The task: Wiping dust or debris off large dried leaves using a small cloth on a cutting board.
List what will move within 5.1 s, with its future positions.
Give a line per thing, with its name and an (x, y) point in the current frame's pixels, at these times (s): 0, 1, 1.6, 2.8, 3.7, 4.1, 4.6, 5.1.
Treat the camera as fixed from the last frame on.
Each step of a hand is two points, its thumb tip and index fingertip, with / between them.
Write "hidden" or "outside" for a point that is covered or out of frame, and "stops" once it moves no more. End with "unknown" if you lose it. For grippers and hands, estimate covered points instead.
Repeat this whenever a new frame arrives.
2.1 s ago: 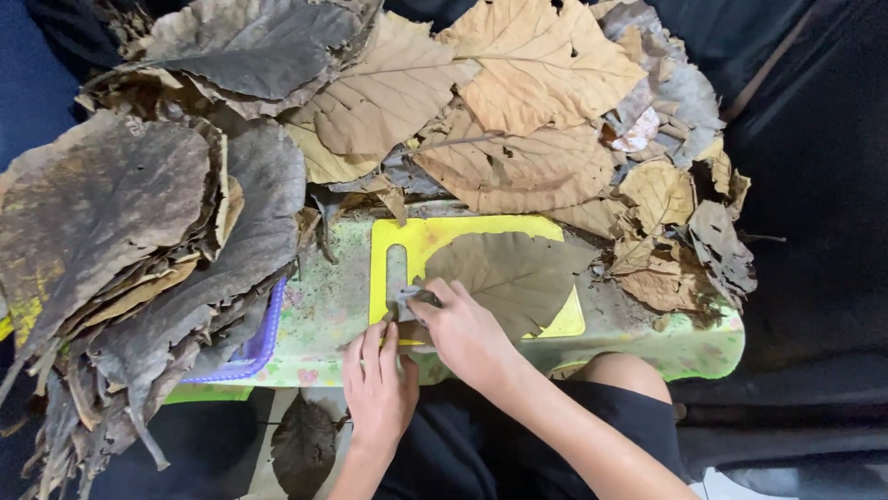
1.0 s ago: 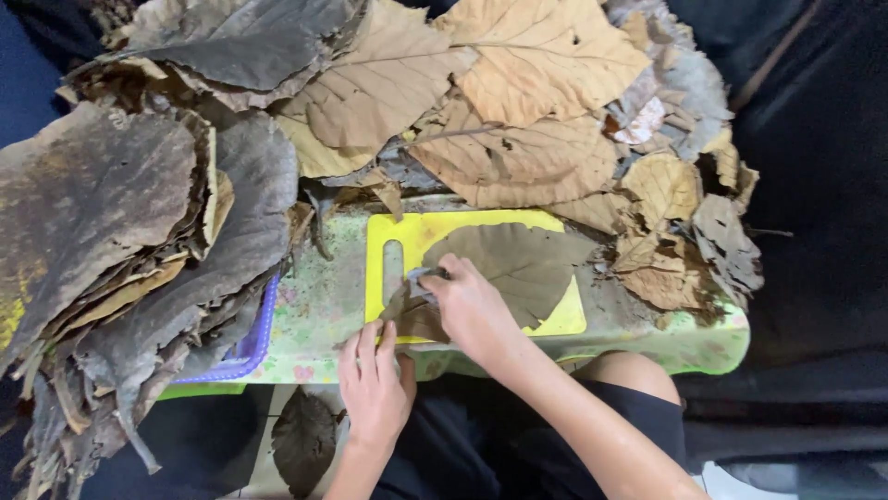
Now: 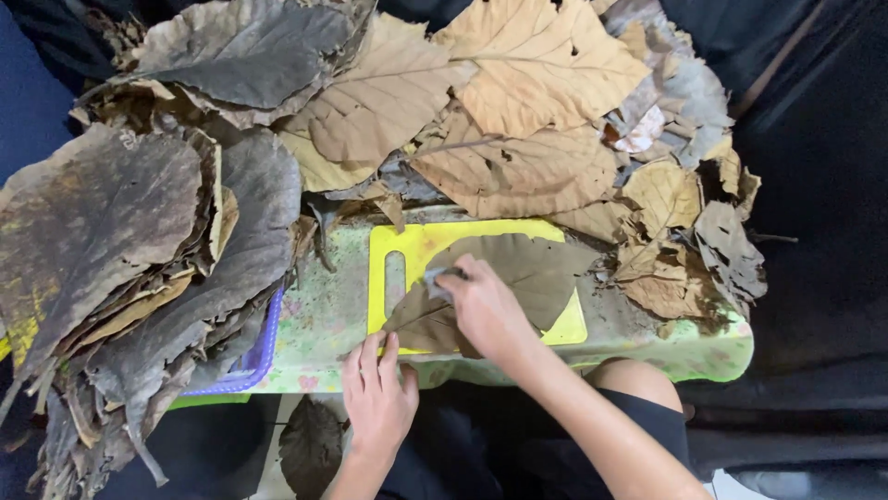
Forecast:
small gray cloth: (438, 281) (456, 259) (450, 285) (498, 247) (494, 240) (499, 275) (507, 282) (560, 257)
large oval gray-brown dried leaf: (493, 290) (492, 290) (497, 286) (487, 291) (481, 291) (478, 308) (474, 300) (481, 305)
left hand: (401, 367)/(391, 336) (408, 365)/(400, 333) (407, 365)/(400, 334) (403, 367)/(398, 335) (398, 368)/(393, 338) (387, 375)/(387, 338) (387, 373)/(387, 337) (379, 375)/(381, 342)
right hand: (456, 293)/(438, 281) (470, 268)/(456, 255) (470, 301)/(451, 283) (514, 261)/(500, 246) (513, 251)/(495, 237) (520, 291)/(492, 272) (526, 303)/(508, 277) (570, 276)/(560, 250)

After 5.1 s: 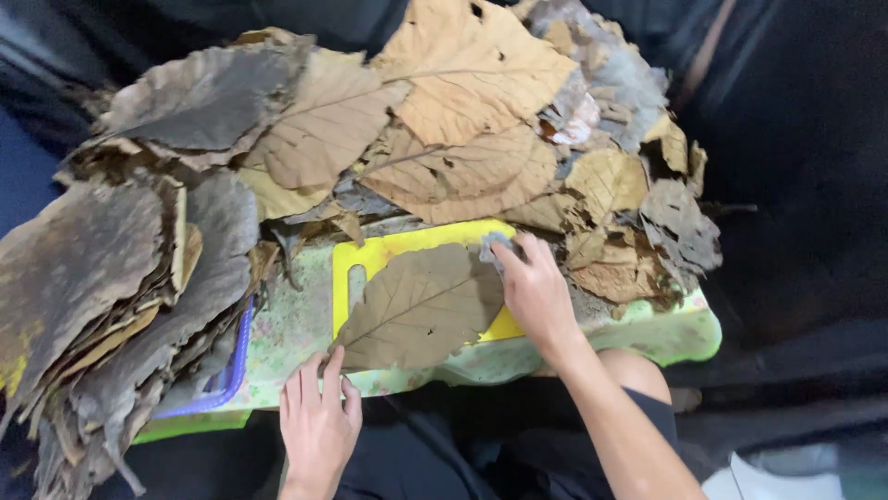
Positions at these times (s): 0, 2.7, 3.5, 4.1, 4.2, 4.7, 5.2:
small gray cloth: (494, 249) (463, 260) (456, 261) (456, 264) (455, 264) (460, 259) (580, 216)
large oval gray-brown dried leaf: (430, 304) hidden outside stops
rounded dark gray dried leaf with brown underside: (197, 100) (197, 100) (218, 100) (214, 98) (215, 94) (226, 46) (456, 282)
left hand: (340, 381)/(335, 350) (778, 459)/(763, 472) (131, 152)/(141, 112) (125, 135)/(134, 101) (117, 132)/(138, 110) (119, 85)/(119, 71) (370, 329)/(376, 324)
right hand: (507, 265)/(492, 242) (480, 271)/(460, 264) (470, 278)/(455, 262) (472, 278)/(457, 262) (474, 280)/(457, 261) (476, 275)/(460, 258) (593, 238)/(577, 217)

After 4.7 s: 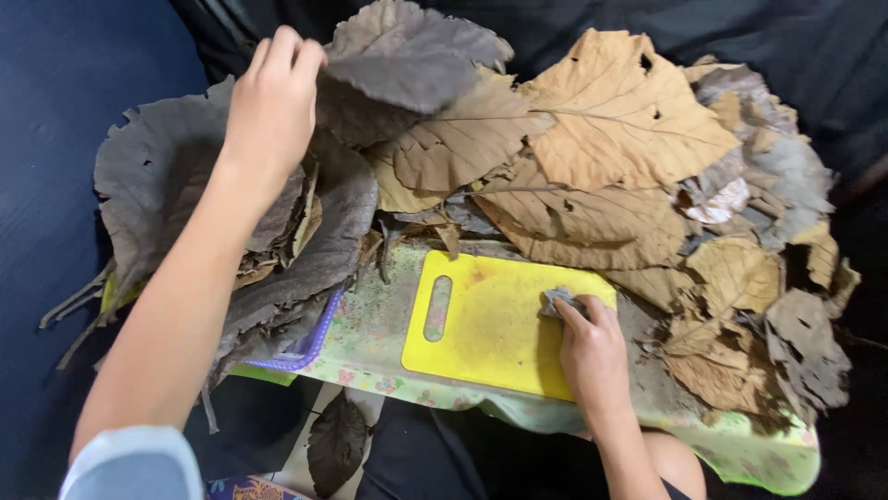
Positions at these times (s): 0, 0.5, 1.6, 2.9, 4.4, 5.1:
small gray cloth: (556, 301) (711, 302) (439, 350) (459, 357) (490, 356) (466, 341)
rounded dark gray dried leaf with brown underside: (409, 56) (569, 350) (501, 323) (510, 337) (534, 338) (541, 337)
left hand: (309, 73)/(315, 61) (454, 345)/(462, 343) (434, 380)/(436, 354) (438, 376)/(440, 355) (442, 384)/(448, 355) (450, 390)/(451, 359)
right hand: (569, 323)/(557, 301) (719, 328)/(709, 301) (447, 383)/(443, 352) (476, 380)/(463, 355) (496, 385)/(493, 350) (473, 373)/(469, 340)

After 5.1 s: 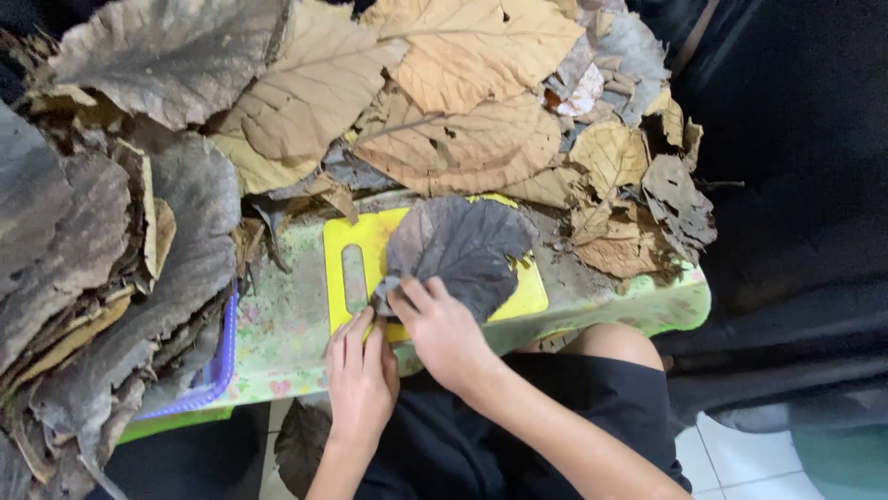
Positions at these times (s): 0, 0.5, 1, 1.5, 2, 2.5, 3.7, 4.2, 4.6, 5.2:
small gray cloth: (388, 294) (415, 289) (465, 288) (389, 295) (457, 284) (455, 269) (474, 249) (430, 290) (469, 260) (481, 267)
rounded dark gray dried leaf with brown underside: (457, 258) (455, 257) (446, 266) (452, 261) (445, 268) (446, 271) (442, 271) (445, 267) (445, 269) (436, 280)
left hand: (388, 349)/(380, 318) (381, 341)/(379, 314) (377, 345)/(375, 319) (378, 348)/(374, 320) (382, 350)/(377, 323) (381, 349)/(378, 325) (376, 348)/(374, 325) (378, 348)/(375, 325) (378, 348)/(377, 325) (374, 356)/(368, 337)
right hand: (405, 323)/(391, 292) (433, 320)/(418, 285) (488, 317)/(469, 284) (407, 325)/(395, 289) (481, 314)/(462, 281) (482, 299)/(461, 264) (495, 271)/(479, 242) (450, 315)/(433, 286) (493, 283)/(473, 255) (505, 292)/(485, 262)

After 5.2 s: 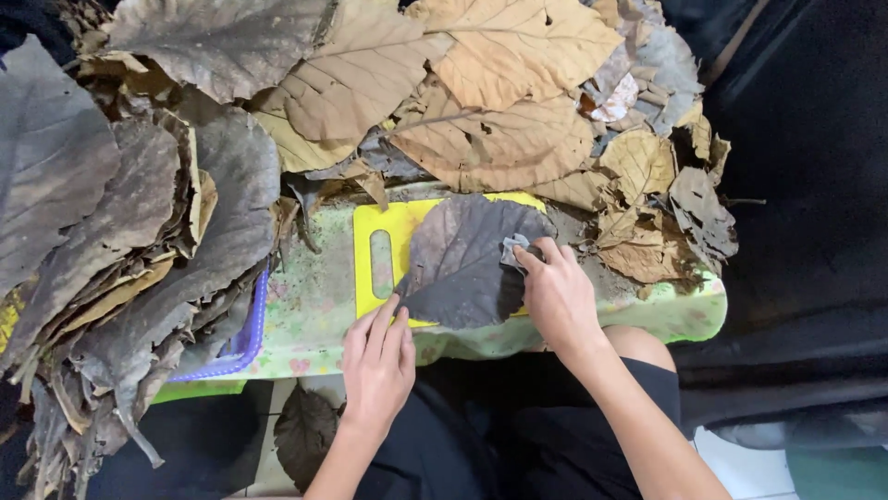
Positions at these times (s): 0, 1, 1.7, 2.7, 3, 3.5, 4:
small gray cloth: (513, 251) (409, 254) (422, 239) (440, 230) (435, 215) (446, 242) (450, 217)
rounded dark gray dried leaf with brown underside: (472, 260) (486, 261) (487, 258) (490, 260) (482, 265) stops
right hand: (535, 278)/(518, 247) (428, 276)/(410, 253) (446, 259)/(423, 237) (462, 251)/(444, 231) (457, 234)/(438, 216) (472, 260)/(452, 243) (474, 240)/(453, 215)

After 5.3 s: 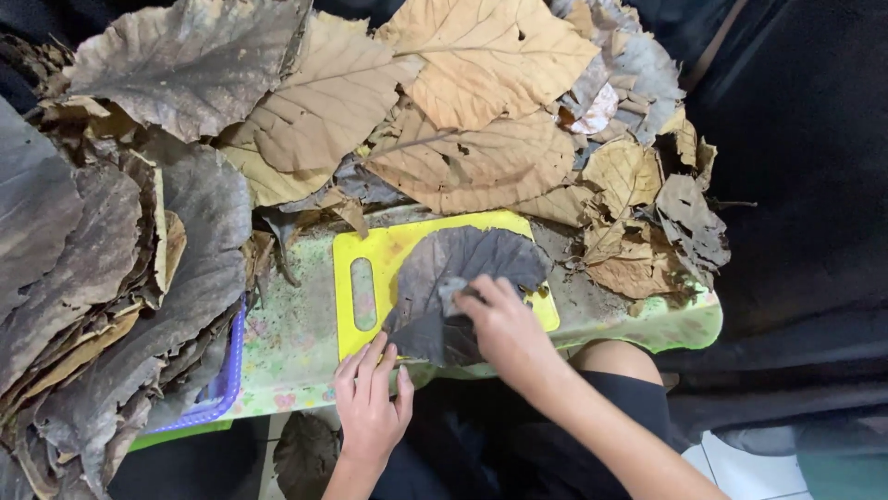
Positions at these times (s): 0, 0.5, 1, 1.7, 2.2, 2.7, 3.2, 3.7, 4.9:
small gray cloth: (452, 294) (477, 243) (468, 276) (455, 300) (504, 241) (503, 286) (588, 263) (592, 263) (433, 309)
rounded dark gray dried leaf with brown underside: (463, 292) (458, 295) (461, 292) (465, 290) (463, 289) (460, 296) (450, 258) (463, 281) (465, 282)
left hand: (401, 369)/(392, 349) (401, 368)/(393, 348) (402, 366)/(392, 346) (399, 371)/(392, 346) (389, 366)/(392, 338) (376, 358)/(375, 337) (359, 358)/(360, 334) (379, 354)/(384, 330) (418, 374)/(404, 337)
right hand: (482, 321)/(458, 297) (497, 261)/(481, 240) (497, 296)/(473, 274) (489, 325)/(459, 301) (527, 259)/(510, 241) (536, 312)/(511, 282) (600, 290)/(590, 261) (605, 293)/(598, 261) (456, 322)/(433, 304)

